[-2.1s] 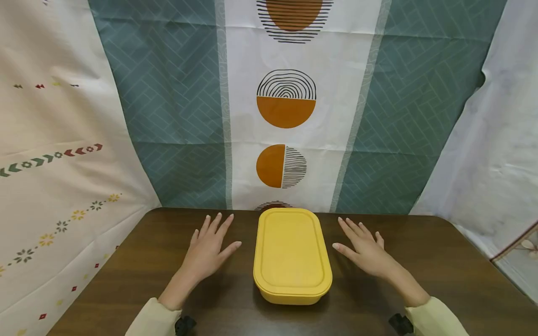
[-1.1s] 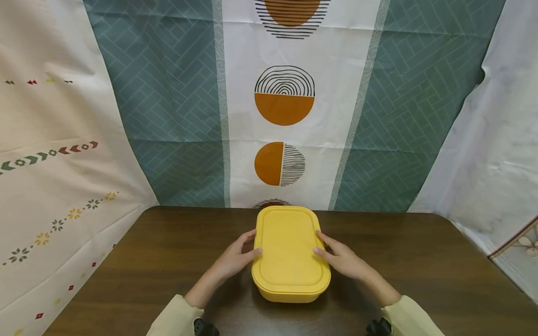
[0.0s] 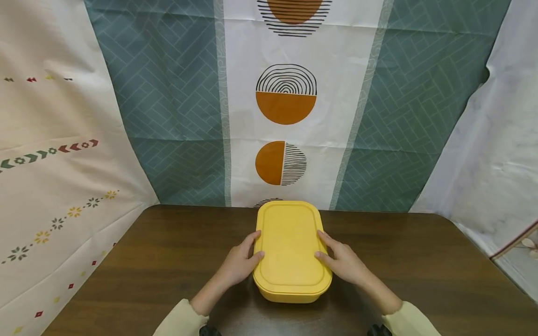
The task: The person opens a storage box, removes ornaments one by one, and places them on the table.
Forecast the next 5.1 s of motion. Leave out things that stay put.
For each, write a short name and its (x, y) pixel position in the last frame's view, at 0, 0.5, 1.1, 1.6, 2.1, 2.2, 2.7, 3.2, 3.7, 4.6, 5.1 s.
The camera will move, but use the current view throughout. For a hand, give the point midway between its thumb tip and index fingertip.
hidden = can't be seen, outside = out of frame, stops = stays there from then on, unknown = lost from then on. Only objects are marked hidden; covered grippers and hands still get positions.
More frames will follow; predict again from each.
yellow box lid: (291, 246) (290, 239) (255, 239) (213, 246) (193, 256) (192, 257) (196, 257) (200, 260) stops
left hand: (259, 242) (257, 241) (221, 239) (181, 244) (166, 254) (164, 256) (167, 255) (171, 255) (173, 256) (208, 245) (245, 244)
right hand: (314, 242) (315, 235) (281, 233) (242, 239) (217, 249) (216, 251) (218, 263) (220, 269) (212, 276) (243, 260) (280, 255)

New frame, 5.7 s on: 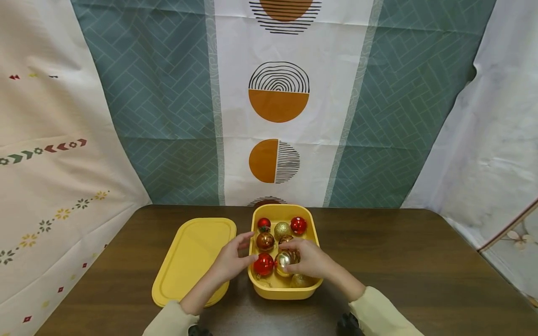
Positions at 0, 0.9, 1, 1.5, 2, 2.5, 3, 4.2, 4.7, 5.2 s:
large shiny gold ornament: (286, 264) (286, 259) (287, 253) (324, 226) (375, 223) (393, 231) (390, 232) hidden (394, 234) (394, 234)
right hand: (279, 259) (281, 256) (283, 251) (325, 225) (375, 220) (393, 226) (391, 226) (370, 218) (321, 230) (284, 248)

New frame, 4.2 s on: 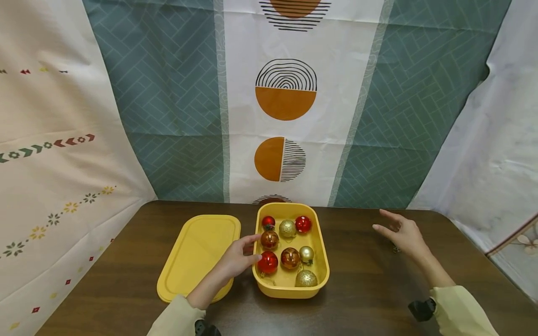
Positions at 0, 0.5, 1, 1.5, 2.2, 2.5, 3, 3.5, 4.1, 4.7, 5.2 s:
shiny copper ornament: (290, 259) (290, 259) (290, 259) (291, 254) (291, 255) (291, 249) (309, 234) (348, 225) (396, 232) (417, 248) (418, 250)
right hand: (376, 218) (327, 230) (289, 247) (282, 253) (285, 254) (286, 249) (307, 232) (348, 223) (395, 228) (418, 243) (420, 245)

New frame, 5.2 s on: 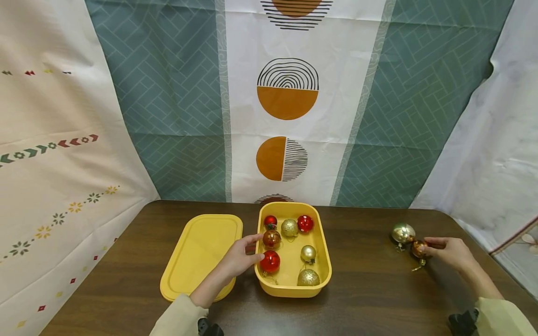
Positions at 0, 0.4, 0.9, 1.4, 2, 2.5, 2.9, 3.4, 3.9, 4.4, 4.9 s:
large shiny red ornament: (270, 261) (270, 261) (270, 261) (270, 261) (270, 261) (270, 261) (270, 261) (270, 261) (270, 260) (285, 249) (323, 232)
right hand: (422, 245) (422, 244) (422, 238) (396, 228) (341, 227) (300, 242) (278, 253) (267, 260) (266, 259) (282, 248) (323, 231)

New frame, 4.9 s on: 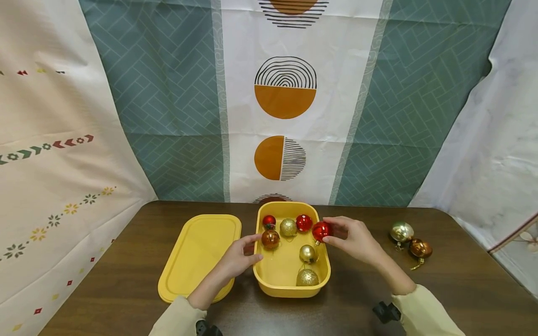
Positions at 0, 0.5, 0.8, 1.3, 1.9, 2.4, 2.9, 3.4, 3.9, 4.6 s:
large shiny red ornament: (322, 231) (362, 235) (379, 240) (388, 246) (391, 246) (391, 246) (393, 250) stops
right hand: (321, 231) (362, 234) (378, 240) (389, 246) (393, 246) (392, 246) (389, 236) (355, 230) (316, 243) (299, 271)

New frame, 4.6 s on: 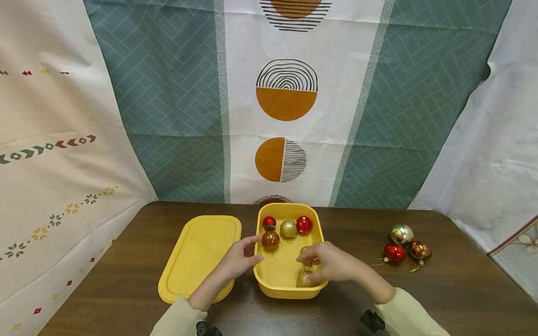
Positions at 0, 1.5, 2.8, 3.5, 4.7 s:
gold glitter ornament: (307, 278) (319, 243) (407, 248) (414, 260) (412, 261)
right hand: (300, 272) (317, 242) (407, 246) (413, 258) (410, 251)

